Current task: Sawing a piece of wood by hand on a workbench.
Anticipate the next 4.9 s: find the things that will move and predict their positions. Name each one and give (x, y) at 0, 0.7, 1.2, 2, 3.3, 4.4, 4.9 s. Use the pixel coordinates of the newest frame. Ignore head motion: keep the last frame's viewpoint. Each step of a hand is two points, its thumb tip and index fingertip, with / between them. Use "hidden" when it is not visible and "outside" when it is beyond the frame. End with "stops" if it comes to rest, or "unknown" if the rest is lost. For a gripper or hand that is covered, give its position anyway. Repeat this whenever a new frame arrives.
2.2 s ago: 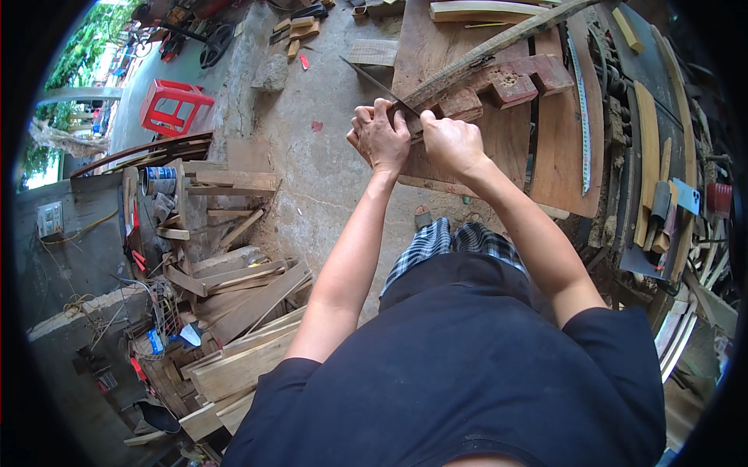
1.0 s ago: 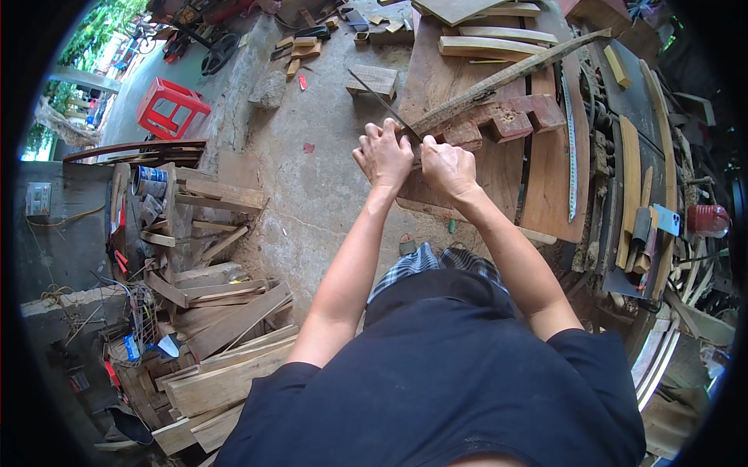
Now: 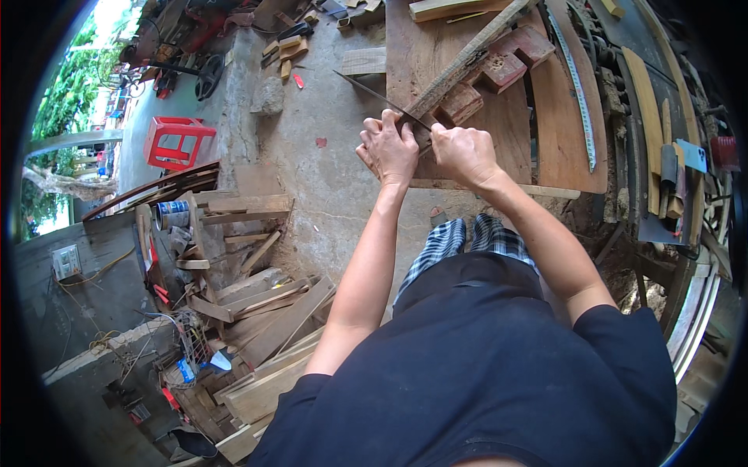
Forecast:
hand saw with thin dark blade: (388, 102) (409, 107) (411, 117) (398, 111) (392, 106) stops
right hand: (441, 139)/(445, 141) (464, 154)/(470, 153) (474, 163)/(473, 160) (456, 153)/(457, 151) (452, 148)/(452, 144) stops

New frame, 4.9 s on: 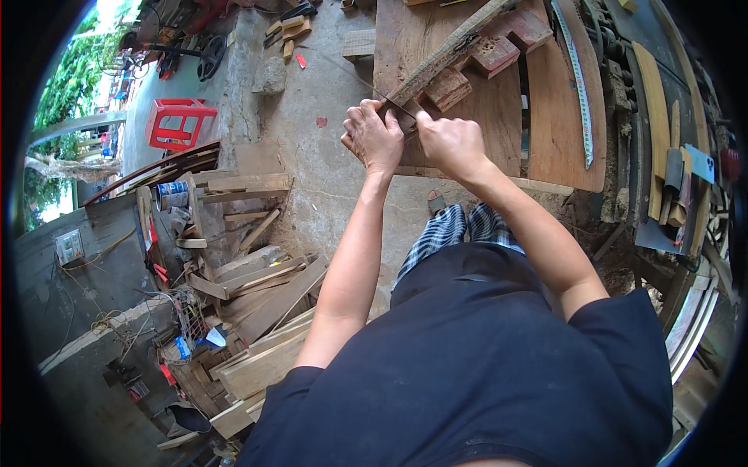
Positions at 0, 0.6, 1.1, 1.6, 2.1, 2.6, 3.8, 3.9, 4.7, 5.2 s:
hand saw with thin dark blade: (374, 90) (401, 109) (384, 94) (364, 80) (384, 100) (399, 110) (375, 97) (393, 108) stops
right hand: (437, 135)/(439, 132) (452, 147)/(455, 146) (442, 137)/(445, 137) (432, 128)/(434, 126) (441, 139)/(443, 137) (456, 152)/(458, 151) (423, 129)/(425, 127) (449, 148)/(453, 146) (452, 148)/(457, 147) (448, 145)/(451, 142)

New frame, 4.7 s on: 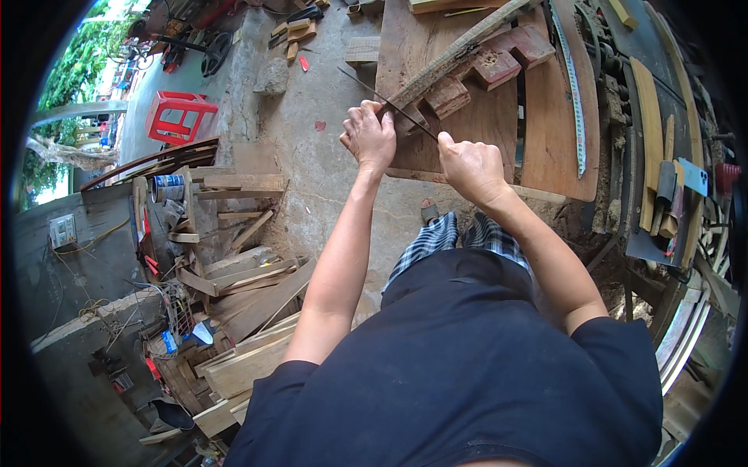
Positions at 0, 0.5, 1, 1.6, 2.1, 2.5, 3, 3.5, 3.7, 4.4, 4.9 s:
hand saw with thin dark blade: (394, 107) (392, 109) (387, 102) (363, 82) (382, 98) (377, 95) (384, 103) (382, 98) (367, 84) stops
right hand: (448, 151)/(453, 151) (444, 148)/(447, 146) (439, 141)/(443, 141) (422, 127)/(425, 126) (432, 138)/(435, 137) (427, 134)/(430, 133) (435, 140)/(439, 140) (434, 136)/(437, 135) (418, 123)/(422, 123) (423, 123)/(427, 124) (417, 122)/(421, 121)

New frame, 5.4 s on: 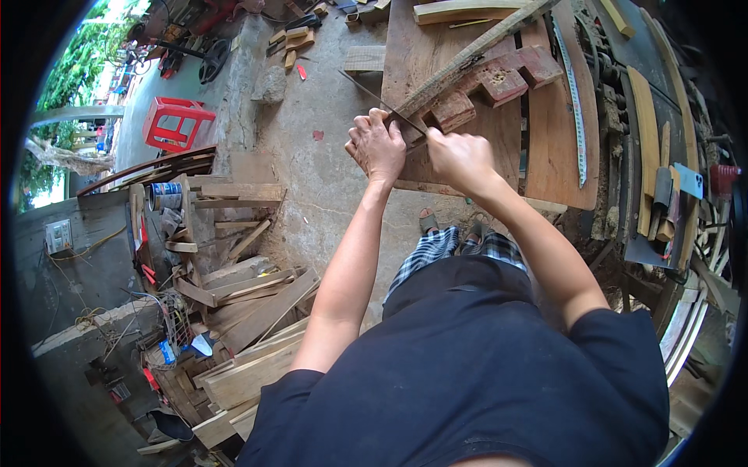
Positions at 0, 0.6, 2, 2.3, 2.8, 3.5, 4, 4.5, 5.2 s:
hand saw with thin dark blade: (388, 106) (398, 108) (378, 89) (391, 107) (379, 92) (394, 107) (382, 95) (374, 85) (391, 105)
right hand: (438, 146)/(442, 145) (448, 151)/(451, 151) (423, 129)/(428, 129) (444, 149)/(447, 149) (428, 134)/(431, 133) (443, 149)/(447, 148) (432, 137)/(436, 136) (418, 124)/(421, 123) (439, 145)/(444, 144)

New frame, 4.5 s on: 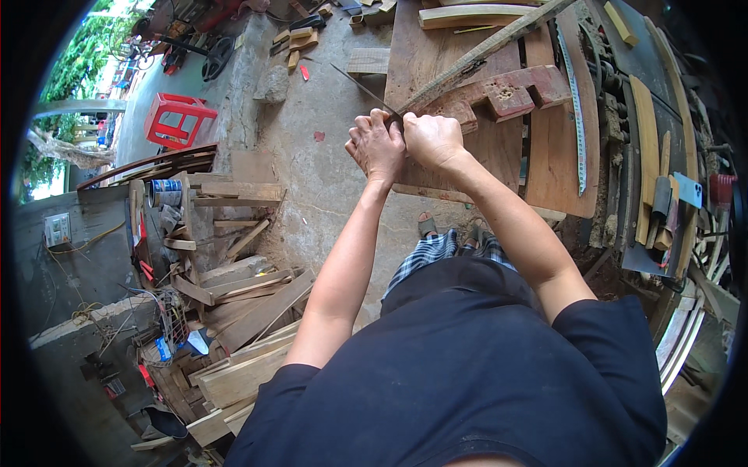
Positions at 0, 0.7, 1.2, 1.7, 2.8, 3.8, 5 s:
hand saw with thin dark blade: (372, 93) (389, 113) (376, 99) (374, 96) (388, 111) (375, 95) (377, 96)
right hand: (415, 132)/(418, 130) (436, 153)/(440, 152) (422, 136)/(426, 135) (419, 135)/(422, 134) (435, 148)/(440, 147) (418, 133)/(423, 134) (420, 134)/(424, 134)

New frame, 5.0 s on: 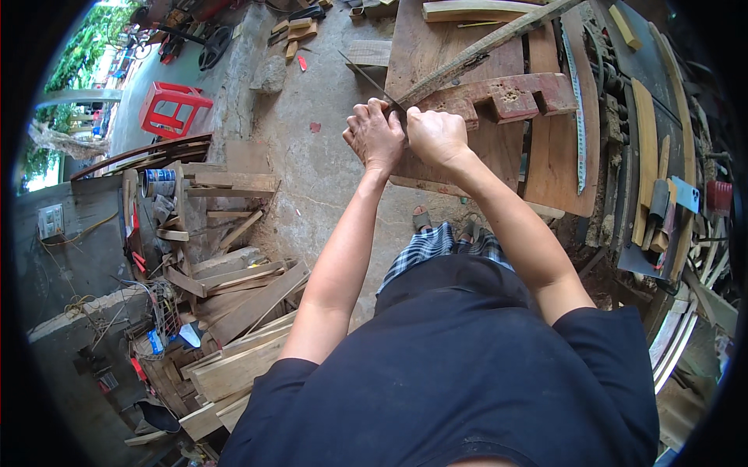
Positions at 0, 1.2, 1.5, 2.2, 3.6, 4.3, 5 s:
hand saw with thin dark blade: (378, 86) (380, 90) (390, 105) (384, 101) (394, 109) (380, 91) (384, 98)
right hand: (420, 126)/(424, 127) (422, 127)/(425, 127) (439, 147)/(444, 148) (434, 143)/(438, 143) (446, 161)/(450, 161) (427, 136)/(428, 136) (432, 142)/(435, 142)

